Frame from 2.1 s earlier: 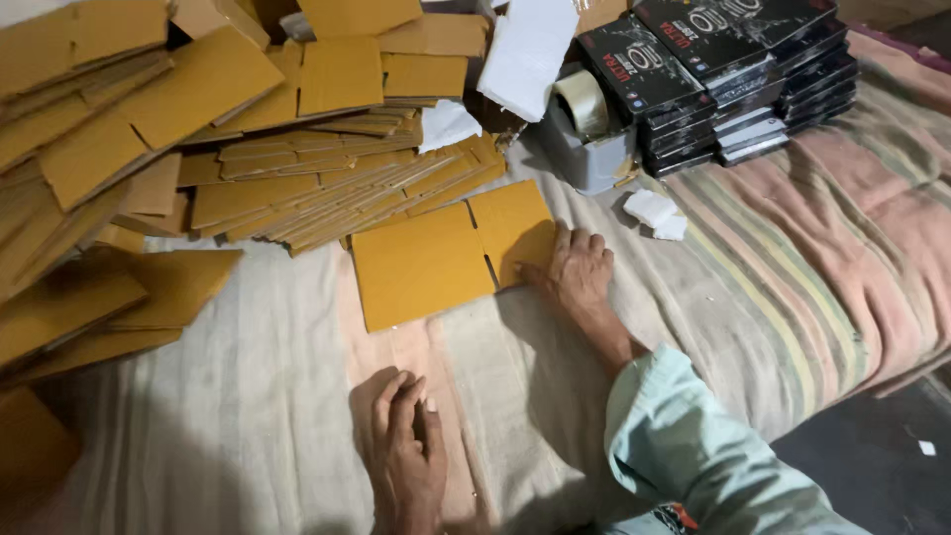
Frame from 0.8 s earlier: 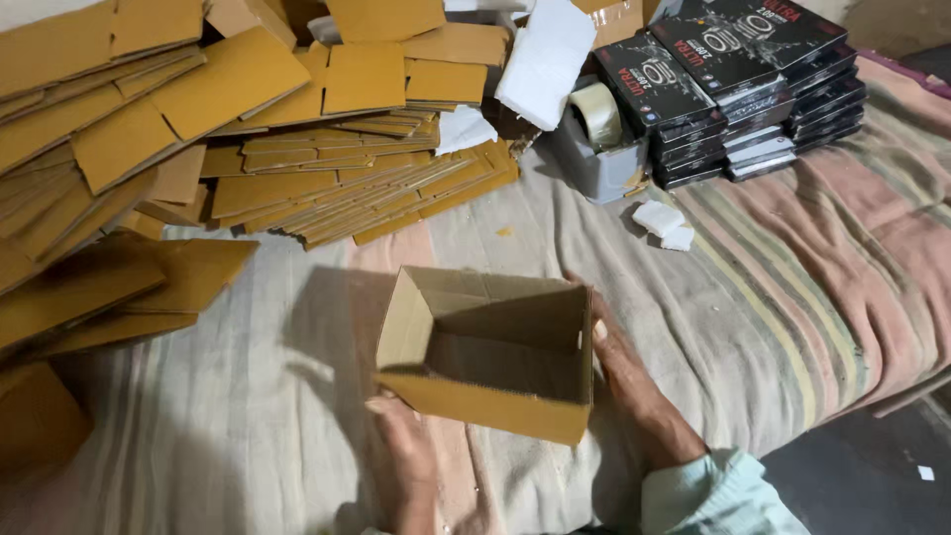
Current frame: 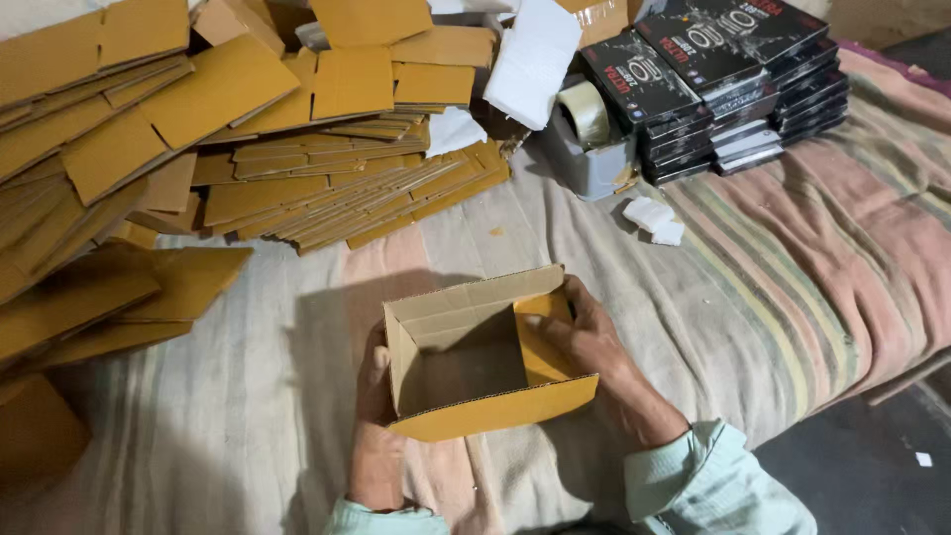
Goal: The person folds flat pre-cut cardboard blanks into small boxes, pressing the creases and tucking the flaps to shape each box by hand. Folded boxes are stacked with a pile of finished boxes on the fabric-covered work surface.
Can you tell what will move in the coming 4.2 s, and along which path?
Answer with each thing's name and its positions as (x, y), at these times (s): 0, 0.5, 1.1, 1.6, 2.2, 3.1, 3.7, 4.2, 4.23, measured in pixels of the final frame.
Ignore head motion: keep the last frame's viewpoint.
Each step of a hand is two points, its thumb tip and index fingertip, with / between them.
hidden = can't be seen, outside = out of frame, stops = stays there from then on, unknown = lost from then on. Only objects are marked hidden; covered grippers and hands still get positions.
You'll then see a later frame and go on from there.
yellow cardboard box blank: (483, 357) (488, 356) (485, 361) (482, 364) (483, 372) (490, 376) (503, 367) (485, 370) (483, 369)
left hand: (376, 344)/(404, 303) (364, 346)/(401, 312) (421, 346)/(419, 315) (405, 350)/(406, 323) (407, 384)/(430, 366) (368, 430)/(404, 397) (389, 432)/(410, 385) (444, 356)/(430, 312) (455, 348)/(444, 310)
right hand: (534, 315)/(534, 283) (542, 299)/(535, 288) (531, 288)/(528, 297) (556, 352)/(562, 296) (542, 347)/(539, 306) (503, 341)/(510, 277) (403, 402)/(405, 333) (494, 332)/(505, 285) (494, 335)/(500, 291)

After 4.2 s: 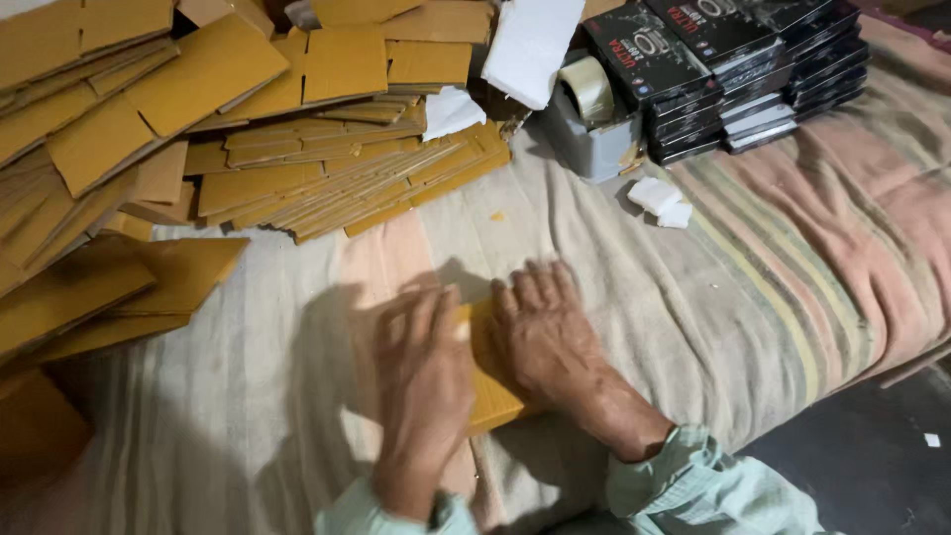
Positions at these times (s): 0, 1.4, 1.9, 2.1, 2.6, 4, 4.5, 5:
left hand: (456, 337)/(444, 298) (472, 325)/(461, 328) (471, 323)/(463, 325) (466, 315)/(455, 325) (473, 323)/(464, 328) (475, 326)/(463, 320) (469, 322)/(460, 322) (459, 323)/(448, 322)
right hand: (496, 323)/(502, 277) (478, 329)/(497, 317) (478, 331)/(495, 315) (485, 318)/(508, 309) (482, 328)/(504, 318) (487, 321)/(505, 305) (486, 325)/(501, 309) (501, 309)/(510, 302)

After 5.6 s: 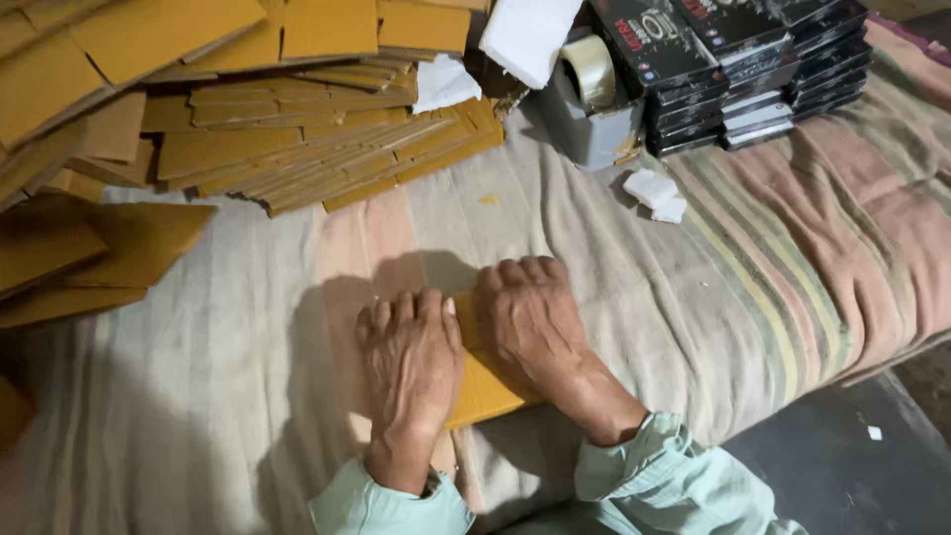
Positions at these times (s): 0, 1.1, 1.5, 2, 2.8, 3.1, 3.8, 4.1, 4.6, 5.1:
left hand: (450, 305)/(437, 311) (448, 322)/(419, 279) (434, 328)/(406, 281) (455, 363)/(428, 309) (467, 434)/(421, 346) (464, 425)/(422, 343) (468, 409)/(437, 332) (455, 392)/(439, 326) (462, 396)/(444, 329) (468, 394)/(443, 327)
right hand: (476, 306)/(491, 296) (459, 319)/(467, 263) (477, 322)/(491, 260) (490, 337)/(491, 280) (526, 390)/(501, 318) (518, 397)/(496, 322) (505, 386)/(481, 317) (484, 392)/(467, 321) (494, 394)/(477, 323) (486, 401)/(471, 329)

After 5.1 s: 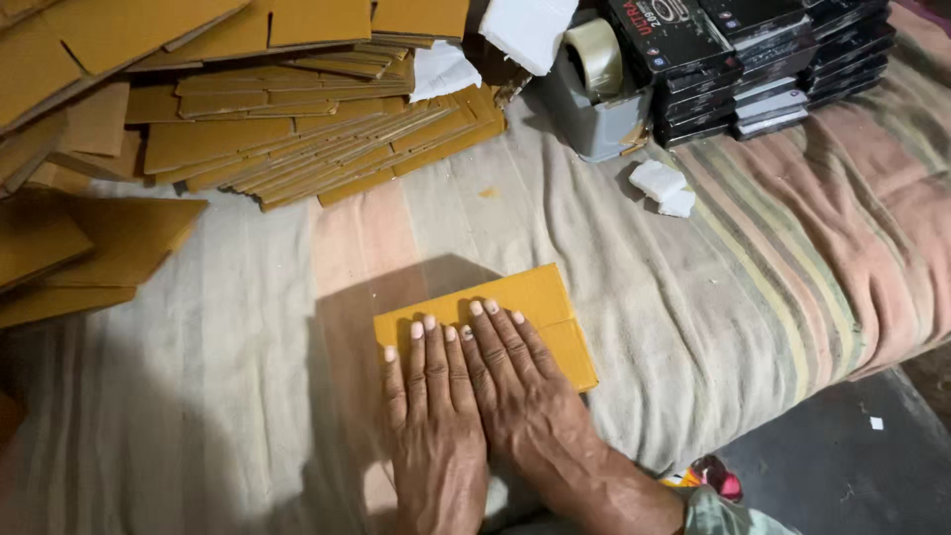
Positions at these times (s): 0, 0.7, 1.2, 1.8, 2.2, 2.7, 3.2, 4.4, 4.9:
left hand: (468, 391)/(443, 325) (480, 414)/(421, 335) (452, 358)/(404, 305) (461, 322)/(426, 271) (450, 315)/(421, 272) (448, 313)/(432, 281) (445, 316)/(439, 301) (452, 318)/(439, 298) (454, 319)/(435, 301)
right hand: (487, 400)/(471, 328) (501, 413)/(521, 314) (512, 338)/(537, 264) (481, 317)/(483, 260) (460, 311)/(468, 256) (458, 323)/(469, 263) (451, 322)/(469, 310) (462, 322)/(482, 302) (465, 316)/(490, 301)

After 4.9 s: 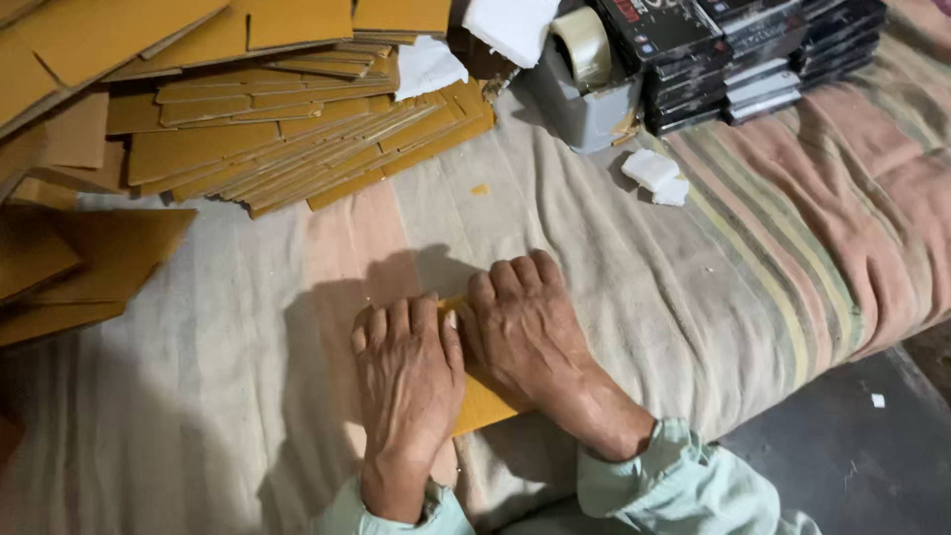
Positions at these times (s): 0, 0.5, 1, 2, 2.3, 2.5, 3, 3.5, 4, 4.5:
left hand: (450, 319)/(431, 302) (458, 316)/(427, 298) (436, 309)/(427, 307) (445, 316)/(424, 294) (432, 319)/(414, 310) (441, 314)/(424, 303) (422, 310)/(407, 305) (433, 377)/(398, 317) (446, 434)/(394, 345) (439, 412)/(405, 354)
right hand: (461, 316)/(487, 299) (494, 303)/(492, 261) (447, 322)/(460, 280) (466, 319)/(474, 270) (502, 301)/(500, 250) (488, 315)/(490, 289) (493, 292)/(503, 279) (518, 351)/(518, 275) (561, 385)/(542, 300) (542, 370)/(539, 309)

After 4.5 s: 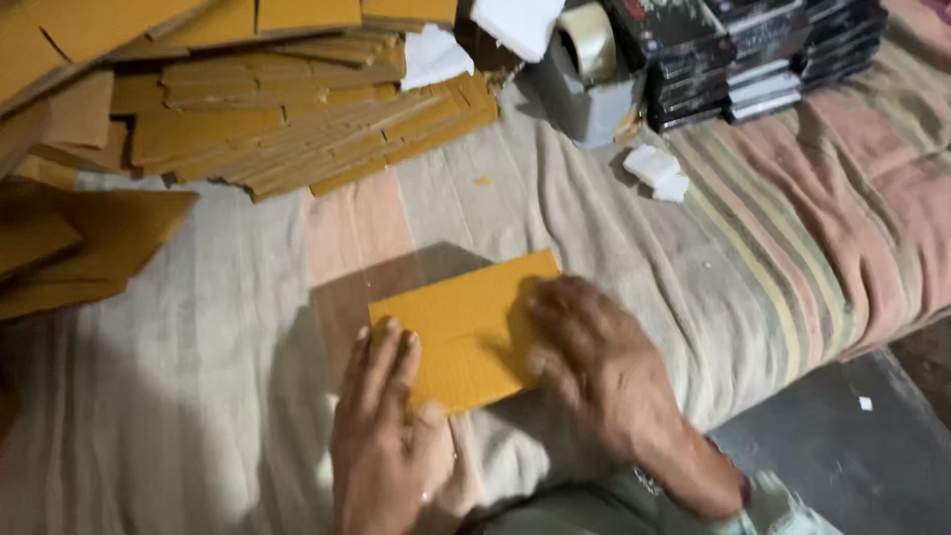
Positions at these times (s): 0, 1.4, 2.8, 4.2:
left hand: (437, 399)/(404, 342) (414, 366)/(353, 318) (396, 332)/(389, 296) (468, 406)/(447, 304)
right hand: (539, 360)/(538, 301) (547, 317)/(556, 252) (439, 320)/(452, 295) (462, 408)/(459, 301)

